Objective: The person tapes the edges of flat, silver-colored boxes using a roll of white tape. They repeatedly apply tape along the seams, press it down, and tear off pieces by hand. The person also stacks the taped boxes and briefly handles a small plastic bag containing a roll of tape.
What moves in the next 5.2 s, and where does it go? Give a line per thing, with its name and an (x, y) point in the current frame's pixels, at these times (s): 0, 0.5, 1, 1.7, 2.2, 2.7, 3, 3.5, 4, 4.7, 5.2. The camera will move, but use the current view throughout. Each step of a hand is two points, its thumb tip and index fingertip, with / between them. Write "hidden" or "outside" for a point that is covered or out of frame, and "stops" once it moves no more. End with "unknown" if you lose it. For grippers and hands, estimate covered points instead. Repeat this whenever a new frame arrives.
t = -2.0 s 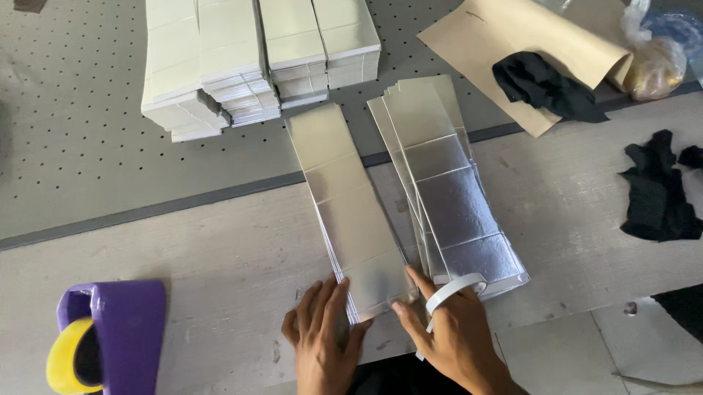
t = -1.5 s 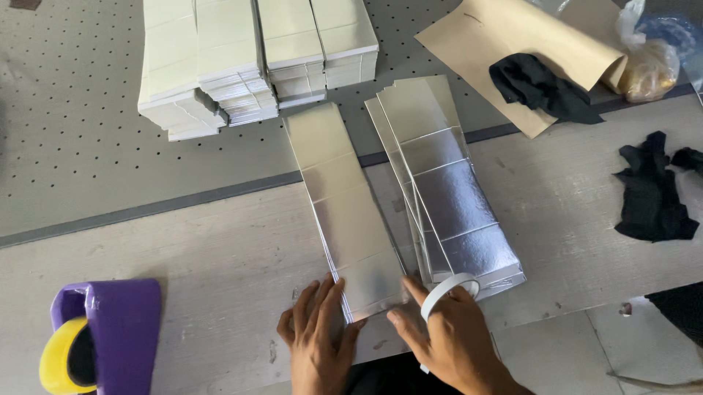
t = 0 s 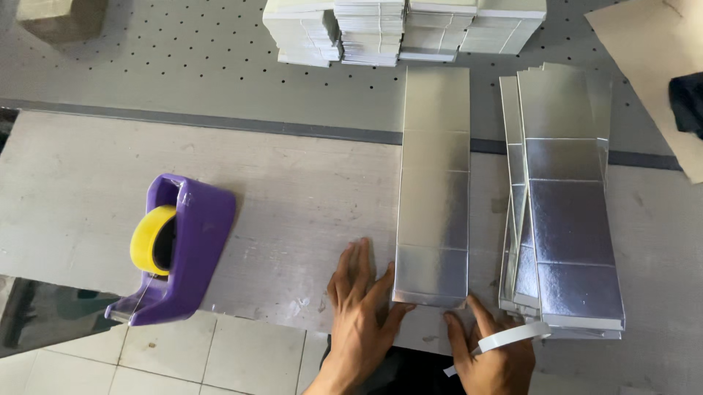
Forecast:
white tape roll: (514, 336) (515, 335) outside (512, 327) (514, 329) (531, 341) (557, 358) (498, 318) (496, 317) (495, 316) (479, 312)
left hand: (411, 302)/(398, 263) (408, 307)/(391, 269) (406, 312)/(390, 267) (421, 276)/(403, 230) (418, 274)/(396, 231) (415, 287)/(382, 234) (410, 311)/(382, 266) (379, 294)/(405, 283) (376, 298)/(403, 283) (400, 296)/(405, 283) (401, 299)/(411, 287)
right hand: (449, 316)/(469, 295) (450, 316)/(461, 301) outside/(477, 335) (437, 322)/(467, 284) (437, 310)/(462, 289) (447, 322)/(470, 293) (471, 346)/(484, 310) (428, 302)/(440, 265) (429, 301)/(438, 266) (432, 300)/(440, 263) (424, 296)/(430, 256)

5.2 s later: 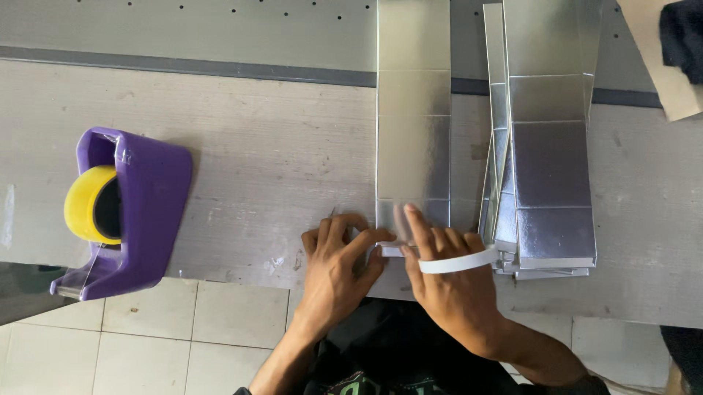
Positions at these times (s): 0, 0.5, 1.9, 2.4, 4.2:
white tape roll: (458, 260) (536, 281) (525, 276) (523, 274) (592, 343)
left hand: (379, 252)/(389, 239) (379, 252)/(391, 237) (393, 243)/(396, 237) (450, 252)/(463, 221) (470, 251)/(468, 201)
right hand: (402, 248)/(409, 207) (483, 257)/(503, 235) (446, 252)/(488, 229) (451, 252)/(487, 224) (537, 320)/(549, 327)

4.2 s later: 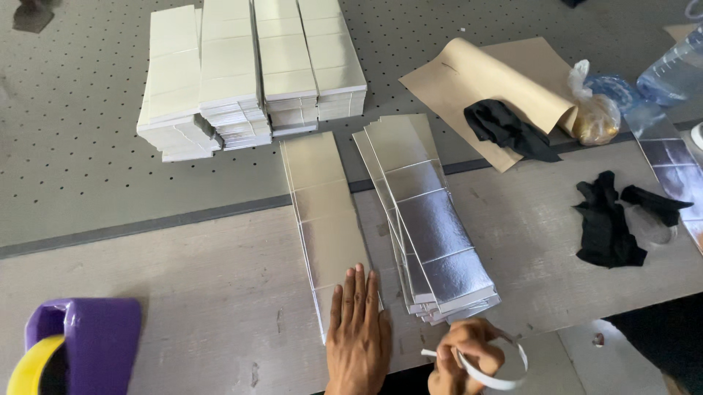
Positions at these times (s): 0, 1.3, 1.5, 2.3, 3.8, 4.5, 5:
white tape roll: (492, 361) (469, 325) (532, 321) (437, 343) (383, 325) (384, 324) (416, 321)
flat silver box: (330, 228) (349, 234) (410, 198) (419, 207) stops
left hand: (390, 316)/(373, 275) (381, 355)/(374, 313) (357, 350)/(337, 301) (382, 359)/(377, 358) (300, 346)/(319, 328) (316, 339)/(324, 330) (317, 340)/(326, 328)
right hand: (450, 357)/(460, 359) (417, 321)/(420, 332) (474, 303)/(474, 313) (380, 361)/(378, 327) (341, 324)/(334, 305) (343, 330)/(340, 299) (381, 324)/(395, 286)

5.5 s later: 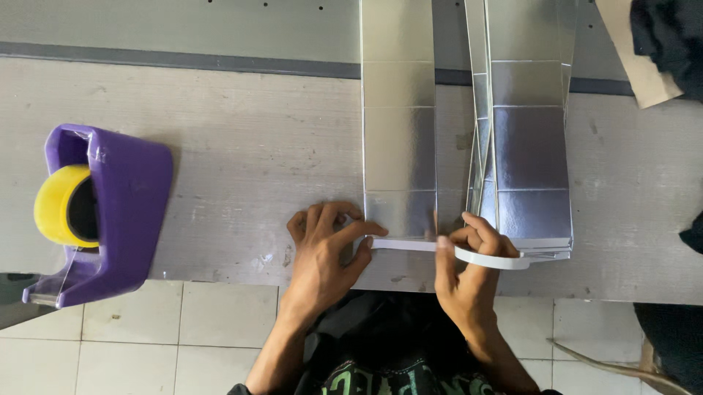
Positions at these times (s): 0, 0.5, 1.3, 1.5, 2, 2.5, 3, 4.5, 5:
white tape roll: (491, 257) (485, 255) (484, 255) (489, 254) (486, 252) (602, 341) (650, 289) (687, 102) (687, 102)
flat silver box: (399, 116) (399, 116) (399, 116) (399, 116) (399, 116) (399, 116) (400, 120) (394, 104) (497, 126)
left hand: (370, 242)/(383, 234) (369, 241)/(382, 233) (374, 239)/(380, 232) (364, 248)/(381, 223) (430, 239)/(442, 190) (431, 234)/(442, 191) (416, 253)/(424, 209) (365, 265)/(379, 213) (463, 270)/(481, 251)
right hand: (450, 242)/(464, 217) (438, 233)/(453, 216) (436, 232)/(453, 216) (442, 241)/(451, 217) (445, 246)/(449, 211) (553, 362)/(559, 336) (667, 345)/(608, 238) (698, 168)/outside (555, 231)/(571, 186)

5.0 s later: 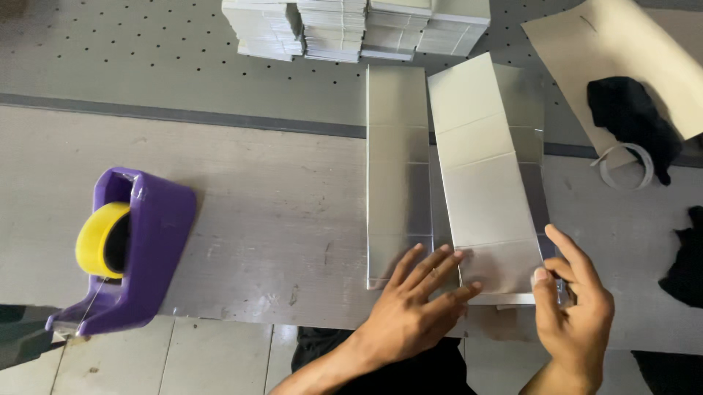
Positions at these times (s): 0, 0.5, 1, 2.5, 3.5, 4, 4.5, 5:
flat silver box: (485, 181) (505, 188) (496, 190) (494, 191) hidden hidden hidden hidden
stack of flat silver boxes: (527, 176) (527, 176) (507, 186) (513, 184) (395, 197) (426, 212) (428, 209) (395, 206)
flat silver box: hidden hidden hidden hidden (514, 184) (514, 184) (551, 107) hidden
left hand: (462, 307)/(477, 288) (475, 330)/(495, 280) (459, 298)/(482, 273) (479, 307)/(495, 277) (332, 197)/(311, 140) (351, 198)/(350, 180) (353, 194)/(343, 181) (348, 204)/(334, 161)
right hand: (542, 272)/(551, 232) (555, 271)/(579, 247) (543, 242)/(569, 207) (522, 220)/(538, 206) (479, 230)/(470, 191) (502, 162)/(540, 131) (571, 90)/(593, 109) (405, 214)/(387, 192)

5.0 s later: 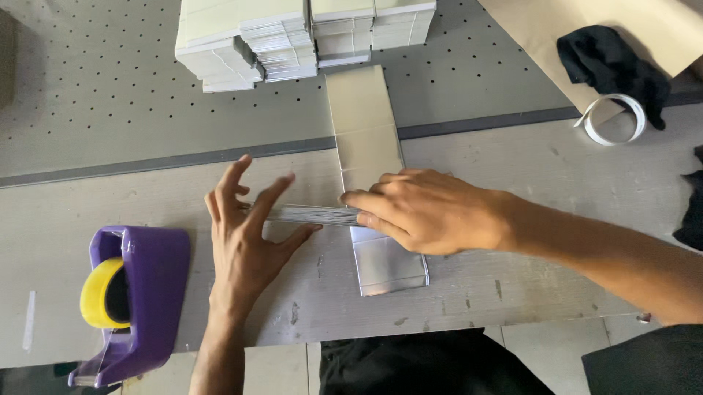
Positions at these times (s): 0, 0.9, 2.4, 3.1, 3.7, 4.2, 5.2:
stack of flat silver boxes: (357, 217) (391, 197) (372, 238) (374, 227) (373, 227) (368, 224) (361, 224)
left hand: (316, 223)/(289, 186) (281, 225)/(228, 171) (263, 255)/(230, 213) (256, 248)/(240, 224) (258, 249)/(244, 229) (256, 246)/(246, 224) (257, 247)/(245, 234)
right hand: (366, 224)/(350, 203) (505, 238)/(571, 169) (491, 245)/(515, 192) (495, 233)/(507, 191) (468, 235)/(459, 193) (468, 226)/(456, 210) (449, 224)/(445, 212)

